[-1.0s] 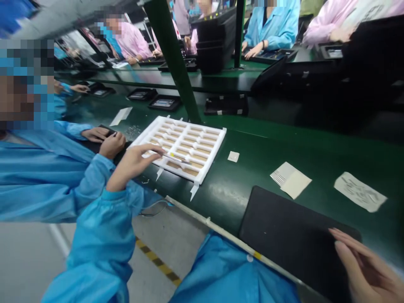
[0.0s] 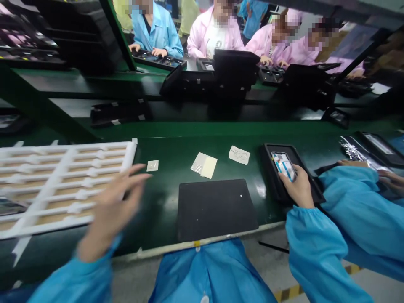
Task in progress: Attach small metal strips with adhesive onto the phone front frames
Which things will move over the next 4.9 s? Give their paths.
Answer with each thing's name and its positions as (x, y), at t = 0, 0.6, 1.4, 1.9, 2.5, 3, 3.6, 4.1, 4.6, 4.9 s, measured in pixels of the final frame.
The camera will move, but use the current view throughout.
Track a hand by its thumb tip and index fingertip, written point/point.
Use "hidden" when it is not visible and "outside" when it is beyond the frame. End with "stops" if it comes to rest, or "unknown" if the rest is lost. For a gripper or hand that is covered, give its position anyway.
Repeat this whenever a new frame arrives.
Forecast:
phone front frame with blue strips: (285, 167) (280, 172) (209, 218) (213, 217) (211, 218) (211, 218) (210, 219) (198, 212) (196, 218) (192, 221)
phone front frame with blue strips: hidden hidden (291, 176) (287, 167) (293, 168) (293, 171) (293, 170) (236, 186) (236, 190) (236, 190)
shallow black tray: (292, 173) (292, 173) (245, 123) (177, 121) stops
shallow black tray: hidden hidden (284, 169) (284, 169) (284, 169) (284, 169) (284, 169) (284, 169) (287, 170) (242, 121)
left hand: (161, 187)/(169, 182) (238, 210)/(234, 189) (205, 218)/(209, 208) (206, 216)/(210, 208) (208, 214)/(211, 206) (207, 214)/(210, 205) (208, 214)/(210, 205) (191, 211)/(193, 201) (199, 210)/(203, 205) (198, 212)/(204, 209)
right hand: (280, 173)/(290, 164) (282, 173)/(294, 161) (247, 140)/(246, 136) (277, 164)/(285, 158) (290, 171)/(300, 166) (287, 175)/(289, 173) (289, 175)/(292, 172) (239, 194)/(238, 196) (275, 172)/(277, 170) (252, 134)/(253, 130)

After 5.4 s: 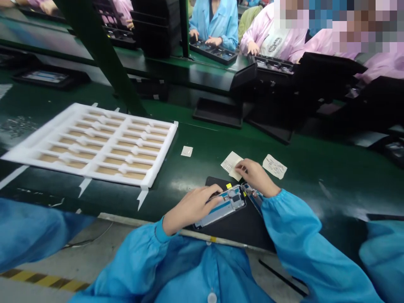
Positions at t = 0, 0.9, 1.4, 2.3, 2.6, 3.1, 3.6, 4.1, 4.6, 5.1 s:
phone front frame with blue strips: (219, 207) (223, 208) (223, 207) (232, 199) (233, 199) (236, 197) (236, 197) (233, 196) (225, 192) (215, 204)
small metal strip: hidden hidden (233, 164) (236, 198) (235, 198) (240, 197) (239, 197) hidden hidden hidden
left hand: (223, 199)/(224, 197) (229, 197)/(228, 197) (228, 198)/(228, 197) (231, 199)/(233, 197) (230, 197)/(232, 197) (227, 196)/(230, 197) (231, 197)/(230, 198) (232, 199)/(230, 200) (222, 196)/(232, 195) (221, 189)/(224, 190)
right hand: (239, 167)/(236, 168) (228, 171)/(225, 173) (234, 160)/(232, 163) (242, 201)/(237, 198) (242, 202)/(239, 197) (247, 200)/(247, 202) (247, 201)/(240, 199) (249, 204)/(237, 198) (246, 202)/(234, 194) (215, 166)/(214, 169)

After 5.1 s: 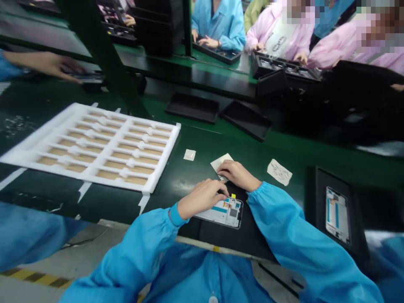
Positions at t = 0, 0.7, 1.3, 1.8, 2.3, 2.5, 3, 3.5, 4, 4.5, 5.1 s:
phone front frame with blue strips: (218, 210) (217, 209) (226, 210) (218, 215) (217, 215) (217, 216) (219, 218) (218, 218) (220, 219) (220, 219) (222, 216)
small metal strip: hidden (229, 164) (232, 209) (223, 215) hidden hidden hidden hidden hidden hidden hidden
left hand: (224, 195)/(228, 196) (224, 194)/(227, 196) (220, 214)/(229, 208) (213, 216)/(218, 212) (212, 219)/(219, 213) stops
right hand: (218, 170)/(217, 173) (230, 158)/(230, 162) (238, 211)/(236, 210) (231, 215)/(227, 217) (226, 217)/(221, 216) (228, 221)/(220, 210) (229, 224)/(221, 220) (229, 223)/(220, 218) (231, 221)/(225, 218) (233, 224)/(224, 221) (239, 224)/(235, 210)

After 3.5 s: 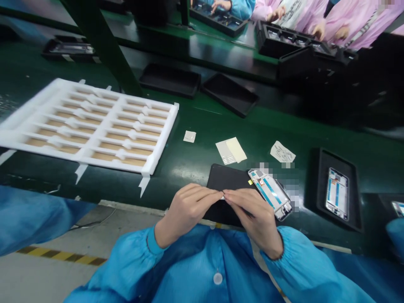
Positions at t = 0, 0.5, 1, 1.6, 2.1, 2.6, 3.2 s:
phone front frame with blue strips: (221, 197) (223, 198) (223, 198) (224, 195) (226, 195) (229, 194) (234, 224)
left hand: (215, 199)/(223, 197) (215, 200)/(223, 197) (215, 199)/(223, 196) (216, 197)/(223, 194) (219, 197)/(224, 194) (218, 196)/(224, 193) (231, 210)/(233, 192)
right hand: (232, 202)/(223, 196) (234, 200)/(228, 197) (235, 203)/(227, 200) (242, 203)/(239, 188) (238, 205)/(230, 197) (246, 199)/(243, 187) (248, 196)/(240, 197)

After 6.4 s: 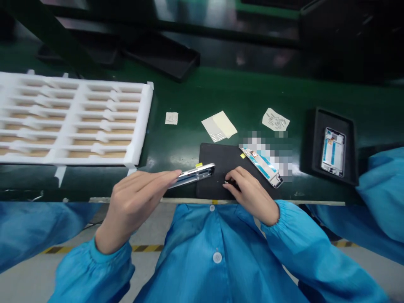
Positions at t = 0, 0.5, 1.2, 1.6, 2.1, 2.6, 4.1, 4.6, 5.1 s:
phone front frame with blue strips: (186, 176) (213, 168) (217, 174) (212, 177) (214, 177) (213, 178) (12, 150) outside hidden
small metal strip: (225, 183) (252, 182) (220, 175) (216, 177) (216, 177) (214, 176) hidden hidden hidden
left hand: (170, 185)/(183, 175) (197, 172)/(208, 165) (207, 179)/(214, 174) (206, 180)/(211, 178) (207, 181)/(211, 182) (207, 181)/(212, 182) outside/(6, 146) outside (156, 151)/(162, 140)
right hand: (229, 181)/(227, 182) (257, 173)/(250, 163) (224, 175)/(221, 175) (222, 175)/(218, 176) (224, 178)/(218, 178) (223, 179)/(216, 179) unknown

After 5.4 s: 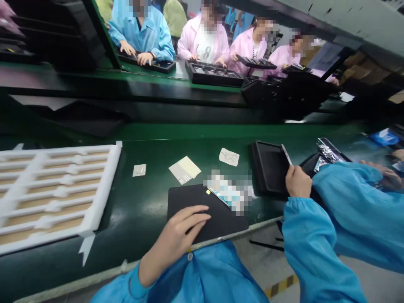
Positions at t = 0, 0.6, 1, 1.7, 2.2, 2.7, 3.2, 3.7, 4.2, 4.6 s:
phone front frame with blue strips: (288, 158) (189, 201) (189, 217) (184, 210) (186, 212) (191, 211) (191, 206) (197, 208) stops
shallow black tray: (276, 168) (276, 168) (272, 163) (188, 123) stops
small metal strip: hidden hidden hidden hidden hidden (195, 179) (195, 207) (203, 205) (200, 208) (203, 206)
left hand: (202, 220)/(210, 217) (185, 198)/(186, 191) (191, 207)/(191, 216) (193, 200)/(189, 205) (194, 201)/(191, 204) (191, 209)/(186, 212) (192, 212)/(194, 206) (194, 211)/(195, 210) (195, 214)/(198, 210) (189, 212)/(198, 208)
right hand: (291, 168)/(291, 170) (228, 202)/(226, 186) (263, 167)/(266, 165) (186, 171)/(185, 175) (185, 175)/(186, 179) (195, 178)/(195, 177) (200, 205)/(199, 204) (209, 204)/(208, 206) (214, 208)/(200, 209) (207, 198)/(200, 195)

